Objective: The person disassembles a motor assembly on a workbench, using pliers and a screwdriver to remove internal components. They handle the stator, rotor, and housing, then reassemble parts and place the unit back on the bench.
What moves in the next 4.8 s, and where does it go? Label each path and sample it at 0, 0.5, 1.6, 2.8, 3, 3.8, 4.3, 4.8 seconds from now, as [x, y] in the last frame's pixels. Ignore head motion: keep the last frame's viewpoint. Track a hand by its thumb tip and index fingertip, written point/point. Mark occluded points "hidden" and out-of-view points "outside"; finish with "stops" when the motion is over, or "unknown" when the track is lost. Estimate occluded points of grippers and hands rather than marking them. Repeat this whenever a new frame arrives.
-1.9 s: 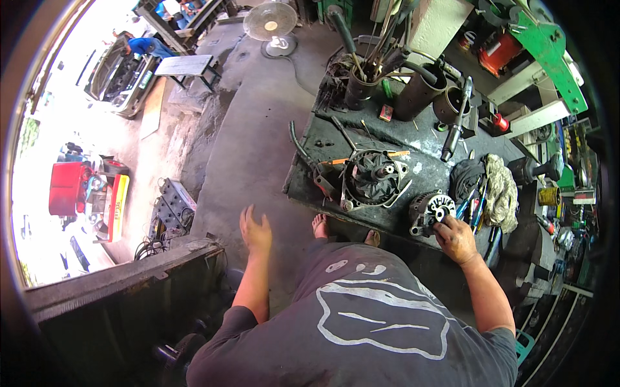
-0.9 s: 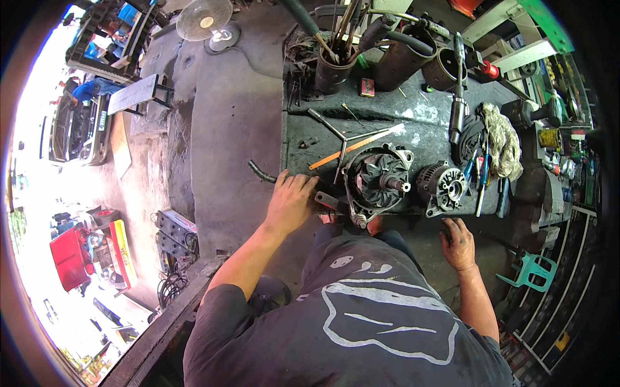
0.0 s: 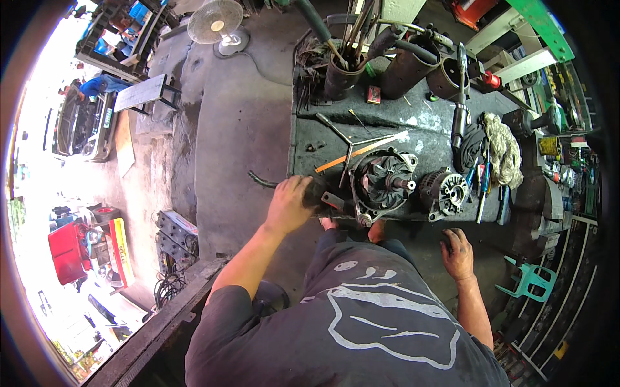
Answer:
dark metal pump with curved hose: [312, 193] [269, 158] [303, 184] [305, 179] [306, 179] [309, 183] [310, 192] [301, 192]
small dark bolts: [315, 146] [315, 146] [315, 146] [315, 146] [315, 146] [315, 146] [328, 140] [260, 126]
left hand: [314, 208]/[311, 179] [277, 171]/[258, 147] [307, 196]/[311, 167] [306, 196]/[309, 166] [307, 195]/[311, 166] [310, 196]/[311, 163] [327, 147]/[329, 138] [268, 115]/[271, 112]
right hand: [444, 244]/[446, 231] [443, 245]/[445, 233] [433, 251]/[437, 241] [431, 249]/[435, 240] [429, 249]/[434, 240] [405, 242]/[407, 233] [352, 246]/[360, 237] [309, 200]/[324, 170]

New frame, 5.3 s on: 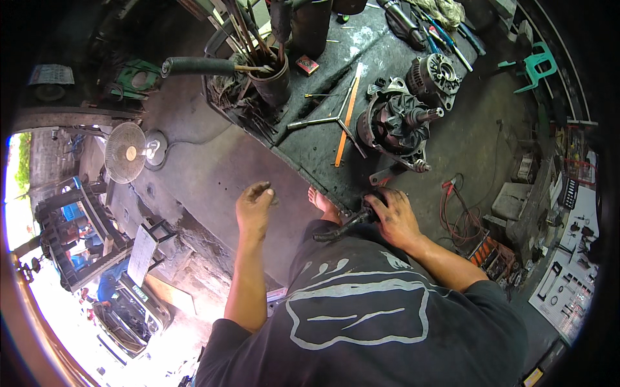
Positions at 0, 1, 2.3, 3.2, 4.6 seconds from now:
dark metal pump with curved hose: [371, 207] [352, 192] [343, 195] [388, 167] [388, 167]
left hand: [270, 190]/[268, 184] [312, 129]/[314, 117] [311, 154]/[310, 145] [458, 155]/[441, 144] [408, 89]/[397, 89]
right hand: [378, 220]/[369, 196] [362, 198]/[353, 170] [355, 196]/[348, 163] [448, 120]/[444, 106] [408, 77]/[404, 75]

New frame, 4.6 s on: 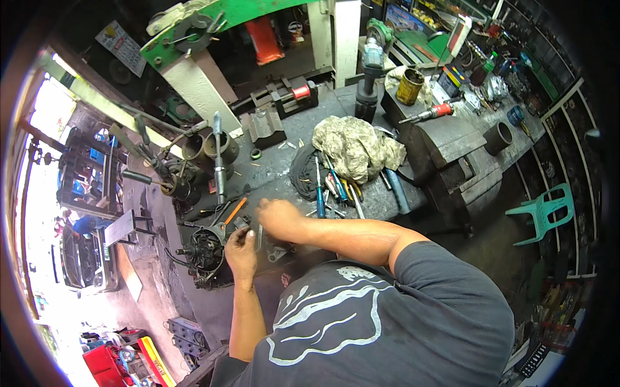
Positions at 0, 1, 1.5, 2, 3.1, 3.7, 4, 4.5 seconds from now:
silver alternator housing with stator: [278, 246] [279, 237] [284, 229] [283, 229] [285, 230] [281, 229] [281, 230] [313, 231]
bunch of blue-handled screwdrivers: [321, 201] [321, 201] [322, 199] [324, 195] [343, 160] [354, 169] stops
left hand: [251, 232]/[248, 228] [271, 230]/[269, 223] [271, 223]/[268, 217] [269, 221]/[267, 217] [268, 223]/[267, 217] [261, 224]/[262, 219] [259, 222]/[262, 217] [292, 219]/[287, 198]
right hand: [267, 221]/[269, 218] [283, 216]/[290, 212] [331, 202]/[331, 202] [338, 199]/[339, 193] [347, 154]/[343, 152] [366, 228]/[363, 208] [411, 246]/[413, 231] [451, 253]/[453, 251]

